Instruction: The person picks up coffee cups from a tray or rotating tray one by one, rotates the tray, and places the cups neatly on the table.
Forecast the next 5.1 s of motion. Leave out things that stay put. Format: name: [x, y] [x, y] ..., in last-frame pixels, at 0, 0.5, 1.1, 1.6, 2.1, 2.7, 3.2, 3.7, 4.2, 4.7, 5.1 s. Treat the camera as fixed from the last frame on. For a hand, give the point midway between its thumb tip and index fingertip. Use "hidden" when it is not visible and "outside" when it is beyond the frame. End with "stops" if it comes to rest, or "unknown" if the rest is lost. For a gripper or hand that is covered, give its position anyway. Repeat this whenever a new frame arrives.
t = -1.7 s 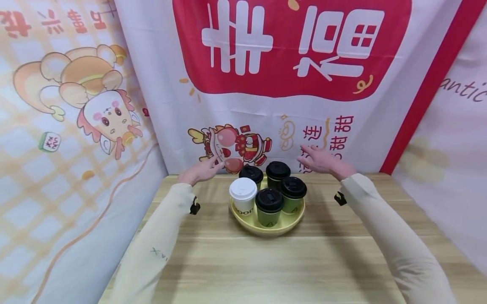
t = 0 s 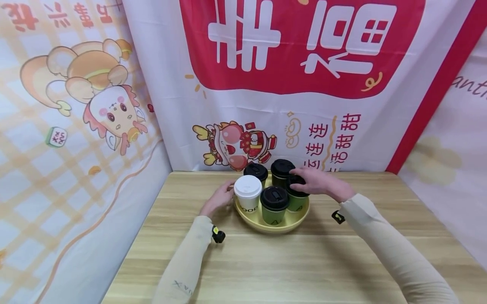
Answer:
green coffee cup with black lid: [298, 193] [298, 194] [297, 195] [297, 195] [297, 193] [299, 189] [305, 183] [328, 177] [356, 180] [372, 181] [386, 188]
right hand: [287, 179] [285, 182] [286, 182] [285, 182] [286, 181] [289, 177] [299, 170] [322, 163] [350, 166] [369, 167] [383, 172]

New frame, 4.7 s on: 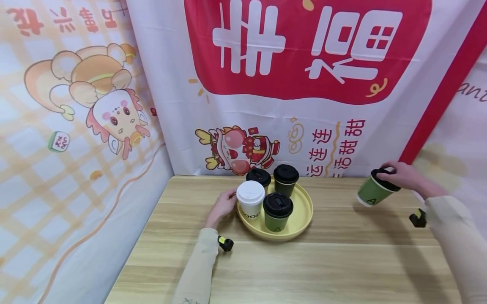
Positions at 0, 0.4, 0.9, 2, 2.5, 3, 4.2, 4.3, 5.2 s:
green coffee cup with black lid: [377, 187] [391, 195] [398, 196] stops
right hand: [374, 173] [388, 178] [391, 180] [386, 178] [360, 174] [330, 179] [302, 191] stops

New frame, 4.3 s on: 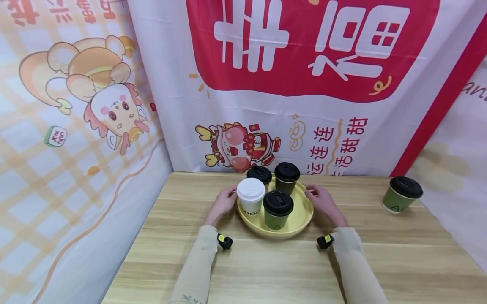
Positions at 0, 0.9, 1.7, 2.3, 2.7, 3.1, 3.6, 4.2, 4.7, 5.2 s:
left hand: [237, 189] [236, 188] [222, 173] [233, 182] [244, 202] [252, 217] [257, 229] [259, 231] [255, 229] [249, 226]

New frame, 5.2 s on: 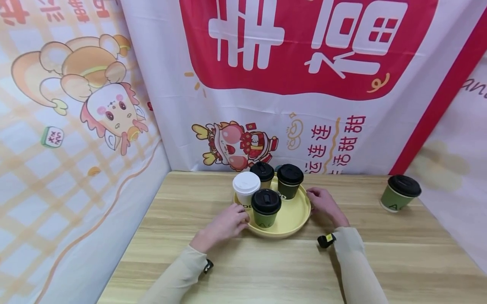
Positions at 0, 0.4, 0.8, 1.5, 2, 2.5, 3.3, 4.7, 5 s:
black coffee cup with black lid: [289, 182] [290, 182] [289, 181] [289, 181] [289, 181] [292, 183] [293, 186] [295, 189] [295, 190]
left hand: [245, 224] [243, 223] [250, 228] [264, 234] [265, 233] [255, 231] [251, 227] [270, 234] [268, 233]

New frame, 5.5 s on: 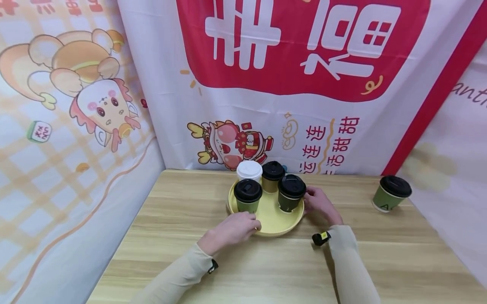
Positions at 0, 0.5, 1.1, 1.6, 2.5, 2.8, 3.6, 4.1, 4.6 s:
left hand: [254, 230] [249, 230] [269, 230] [269, 233] [259, 231] [251, 219] [224, 184] [225, 182] [229, 185]

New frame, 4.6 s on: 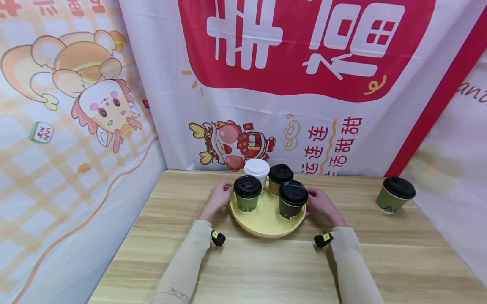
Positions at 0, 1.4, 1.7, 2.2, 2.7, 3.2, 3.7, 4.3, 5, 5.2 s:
black coffee cup with black lid: [292, 199] [292, 199] [292, 199] [292, 199] [292, 199] [290, 200] [290, 201] [292, 202] [314, 192] [323, 189]
right hand: [299, 196] [299, 197] [300, 194] [304, 178] [295, 175] [279, 186] [277, 191] [280, 189] [310, 177] [318, 174]

